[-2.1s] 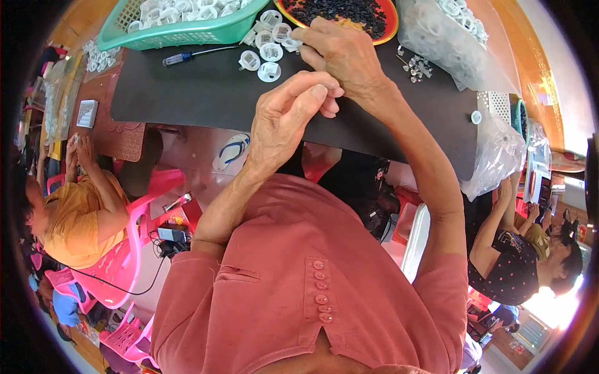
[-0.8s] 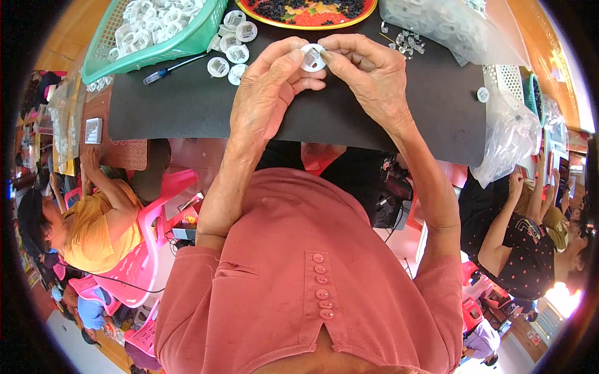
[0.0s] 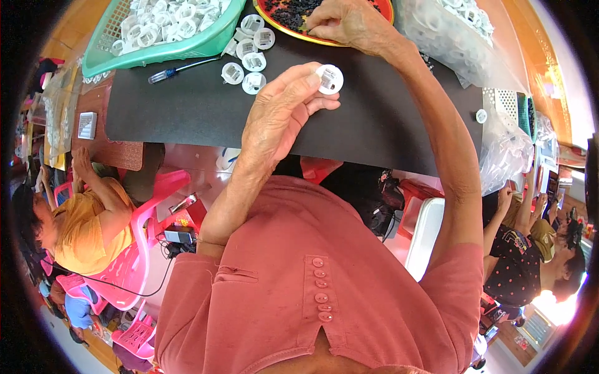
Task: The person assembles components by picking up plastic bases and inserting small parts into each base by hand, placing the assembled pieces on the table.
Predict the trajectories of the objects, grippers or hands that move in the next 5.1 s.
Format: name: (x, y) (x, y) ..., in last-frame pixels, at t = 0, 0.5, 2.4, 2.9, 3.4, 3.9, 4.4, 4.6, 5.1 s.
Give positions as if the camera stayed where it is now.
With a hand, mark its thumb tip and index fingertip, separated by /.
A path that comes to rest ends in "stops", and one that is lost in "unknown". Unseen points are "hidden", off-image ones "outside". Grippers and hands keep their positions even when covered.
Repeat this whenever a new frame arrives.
white round plastic base: (328, 79) hidden (337, 74) (339, 73) (333, 74) (326, 70) (323, 79) (327, 81) (328, 86)
small black insert: hidden hidden (341, 66) (341, 64) (332, 64) (329, 71) (325, 77) (329, 78) (330, 84)
right hand: (319, 31)/(317, 23) (327, 28)/(330, 23) (348, 67)/(347, 56) (347, 70)/(351, 59) (340, 74)/(341, 60) (325, 88)/(331, 66) (326, 93)/(329, 69) stops

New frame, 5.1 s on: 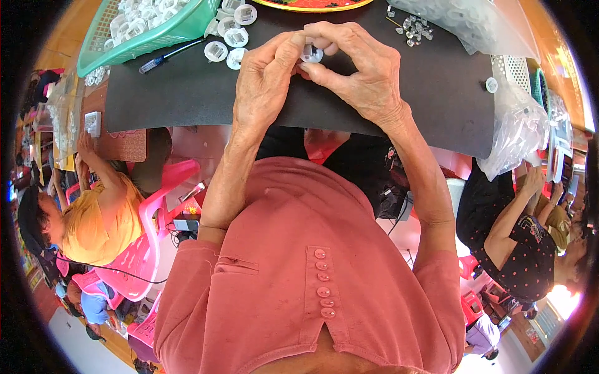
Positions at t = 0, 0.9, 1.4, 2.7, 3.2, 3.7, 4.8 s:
white round plastic base: (245, 14) (245, 14) (245, 14) (242, 18) (313, 32) (318, 41) (315, 44)
left hand: (295, 35)/(314, 41) (285, 34)/(308, 33) (302, 41)/(311, 30) (288, 62)/(302, 58) (277, 49)/(286, 41) (300, 38)/(307, 28) (294, 41)/(309, 35)
right hand: (311, 64)/(312, 34) (313, 62)/(314, 47) (313, 69)/(314, 35) (248, 17)/(240, 8) (320, 27)/(314, 20) (331, 41)/(328, 48) outside

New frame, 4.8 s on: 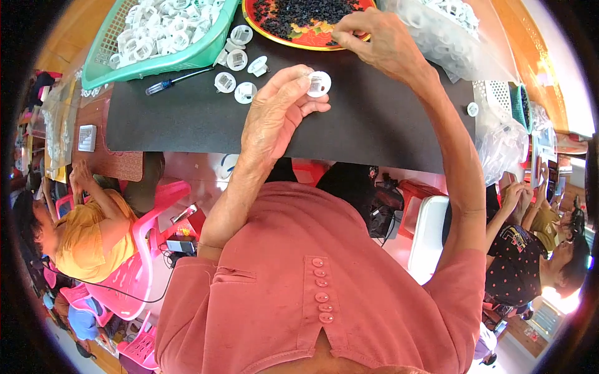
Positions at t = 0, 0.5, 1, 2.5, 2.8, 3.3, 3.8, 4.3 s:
right hand: (341, 30)/(346, 30) (340, 20)/(339, 21) (318, 28)/(320, 27) (324, 71)/(321, 62) (325, 75)/(322, 66) (326, 79)/(326, 69) (317, 99)/(318, 77) (319, 99)/(321, 73)

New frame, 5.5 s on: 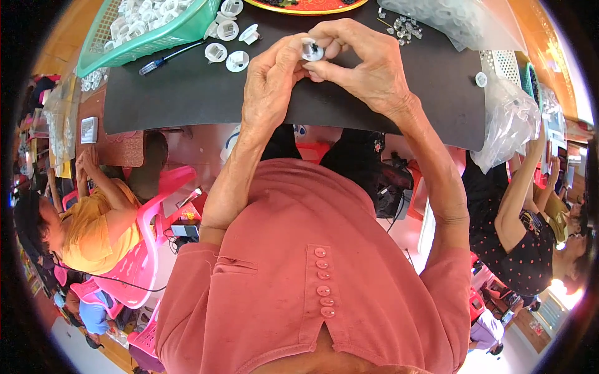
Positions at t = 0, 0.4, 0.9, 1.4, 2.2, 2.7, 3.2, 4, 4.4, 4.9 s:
white round plastic base: (249, 34) (249, 34) (249, 34) (249, 34) (279, 29) (319, 40) (323, 44) (317, 41) (318, 42) (317, 46)
left hand: (295, 39)/(318, 41) (286, 40)/(310, 41) (305, 43)/(316, 39) (306, 53)/(318, 45) (265, 59)/(277, 47) (300, 37)/(312, 24) (305, 41)/(312, 25) (294, 38)/(314, 35) (294, 38)/(314, 33) (296, 43)/(315, 38)
right hand: (318, 66)/(319, 42) (316, 67)/(313, 48) (321, 69)/(319, 35) outside (293, 40)/(287, 29) (333, 41)/(328, 27) (332, 43)/(326, 33) (332, 42)/(325, 38) (337, 38)/(328, 37) (329, 44)/(332, 54)

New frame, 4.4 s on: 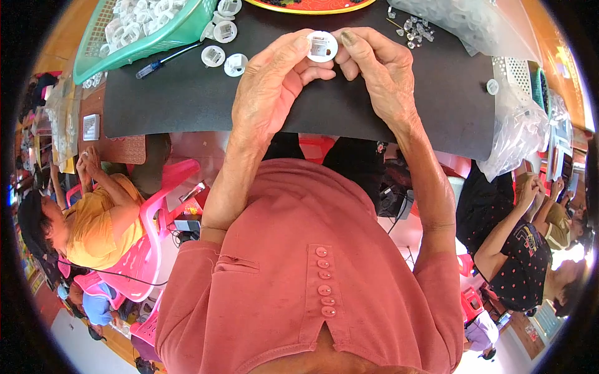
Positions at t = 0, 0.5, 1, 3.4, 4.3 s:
white round plastic base: (321, 47) (320, 51) (311, 50) stops
left hand: (295, 41)/(318, 35) (298, 46)/(319, 40) (295, 48)/(313, 39) (288, 45)/(307, 39) (294, 45)/(313, 40)
right hand: (342, 41)/(332, 39) (334, 47)/(337, 56) outside (329, 33)/(331, 24) (333, 44)/(328, 38)

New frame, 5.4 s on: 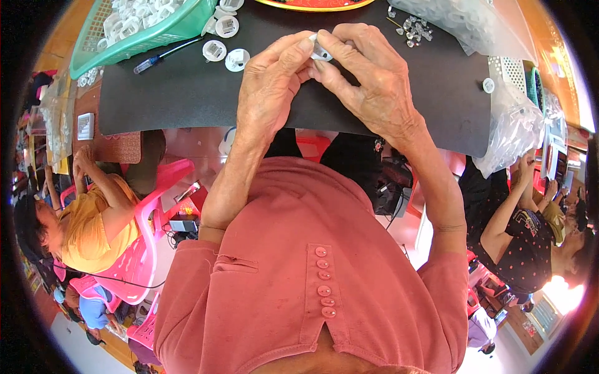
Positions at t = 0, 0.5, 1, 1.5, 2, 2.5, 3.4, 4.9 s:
white round plastic base: (321, 48) (320, 46) (313, 44) (317, 46) (318, 51) (341, 47) hidden hidden
white round plastic base: (238, 60) (238, 60) (238, 60) (238, 60) (238, 60) (238, 60) (238, 60) (315, 54)
small black insert: hidden (322, 42) (316, 43) (320, 44) (319, 49) (345, 46) hidden hidden
left hand: (303, 42)/(317, 36) (305, 45)/(319, 32) (297, 38)/(310, 28) (301, 40)/(319, 33) (306, 44)/(319, 39) (306, 44)/(321, 38) (239, 95)/(256, 86) (298, 49)/(308, 44)
right hand: (325, 63)/(323, 42) (323, 61)/(324, 36) (319, 61)/(322, 42) (329, 65)/(331, 39) (325, 69)/(326, 49) (335, 63)/(336, 28) (250, 65)/(241, 50) (330, 43)/(321, 42)

